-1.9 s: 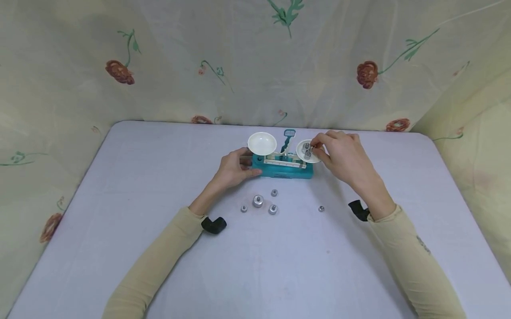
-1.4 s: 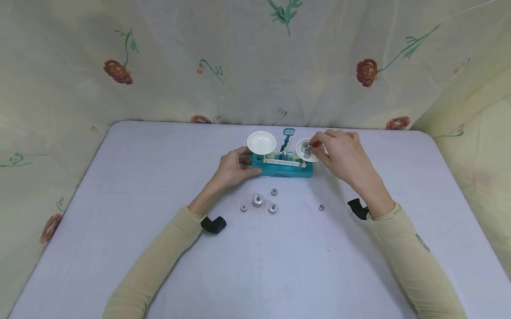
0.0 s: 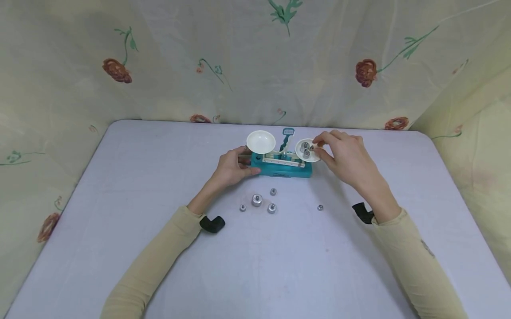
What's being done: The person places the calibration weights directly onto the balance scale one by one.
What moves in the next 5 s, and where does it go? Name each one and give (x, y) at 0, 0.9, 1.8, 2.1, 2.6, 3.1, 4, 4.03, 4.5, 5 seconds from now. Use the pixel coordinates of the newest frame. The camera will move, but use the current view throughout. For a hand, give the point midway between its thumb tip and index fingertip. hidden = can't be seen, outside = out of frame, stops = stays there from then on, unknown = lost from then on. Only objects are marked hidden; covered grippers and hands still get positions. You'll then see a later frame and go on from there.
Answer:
tiny silver calibration weight: (320, 207) (320, 207) (320, 207) (320, 207) (320, 207) (320, 207) (318, 203) (318, 203) (313, 195) (313, 190)
right hand: (317, 150) (326, 157) (320, 178) (318, 183) (316, 193) (317, 200) (315, 198) (315, 198) (314, 197) (315, 193)

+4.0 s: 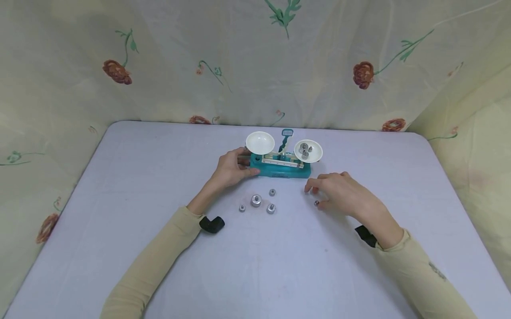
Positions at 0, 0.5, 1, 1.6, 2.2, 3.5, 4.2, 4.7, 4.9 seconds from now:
tiny silver calibration weight: (317, 203) (312, 196) (311, 191) (310, 180) (311, 166) (309, 152) stops
right hand: (314, 199) (313, 198) (314, 194) (311, 184) (314, 172) (312, 157) (314, 154) (317, 152) (319, 147)

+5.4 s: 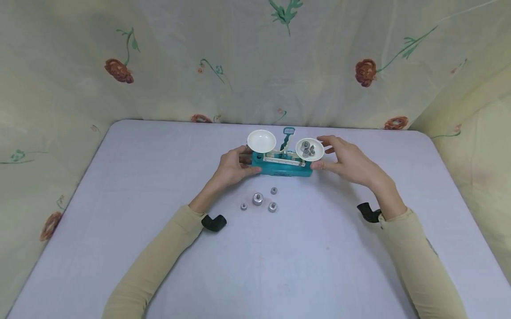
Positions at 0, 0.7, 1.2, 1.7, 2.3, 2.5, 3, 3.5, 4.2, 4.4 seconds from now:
left hand: (263, 160) (263, 160) (262, 160) (258, 163) (268, 187) (269, 194) (267, 200) stops
right hand: (316, 152) (312, 162) (311, 162) stops

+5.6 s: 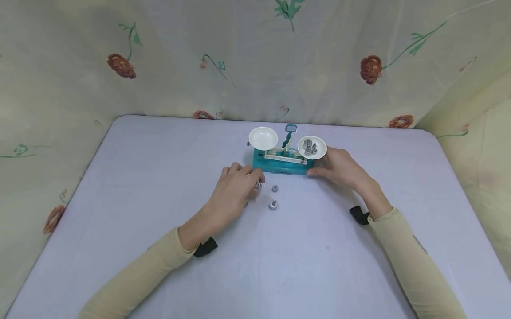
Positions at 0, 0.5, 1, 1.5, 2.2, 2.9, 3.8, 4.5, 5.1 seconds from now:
large silver calibration weight: (257, 184) (254, 177) (254, 165) (255, 153) (254, 140) (260, 133) (260, 132) (259, 135) (259, 136)
left hand: (266, 185) (265, 175) (266, 167) (267, 156) (266, 143) (272, 133) stops

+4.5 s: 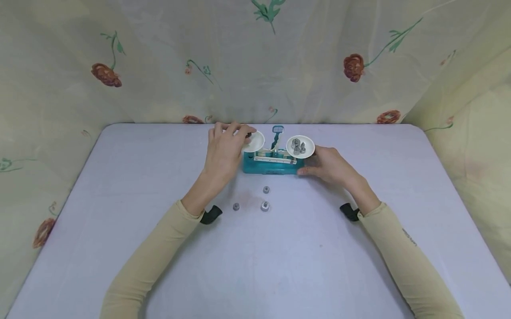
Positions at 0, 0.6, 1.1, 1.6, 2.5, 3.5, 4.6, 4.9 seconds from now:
left hand: (257, 137) (258, 137) (258, 138) (258, 139) (257, 150) (269, 170) (279, 189) (278, 189)

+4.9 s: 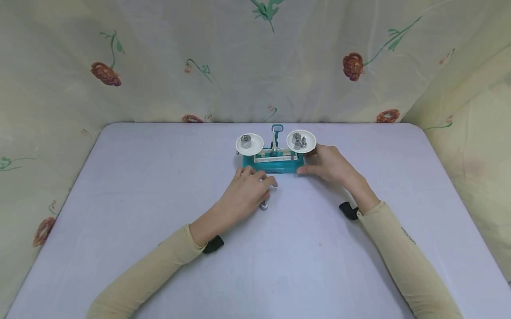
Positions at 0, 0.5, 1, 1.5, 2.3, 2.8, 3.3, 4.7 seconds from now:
small silver calibration weight: hidden (267, 188) (267, 187) (266, 181) (260, 168) (256, 159) (250, 148) (248, 147)
left hand: (277, 188) (273, 188) (270, 186) (269, 181) (261, 170) (260, 162) (253, 151) (250, 151)

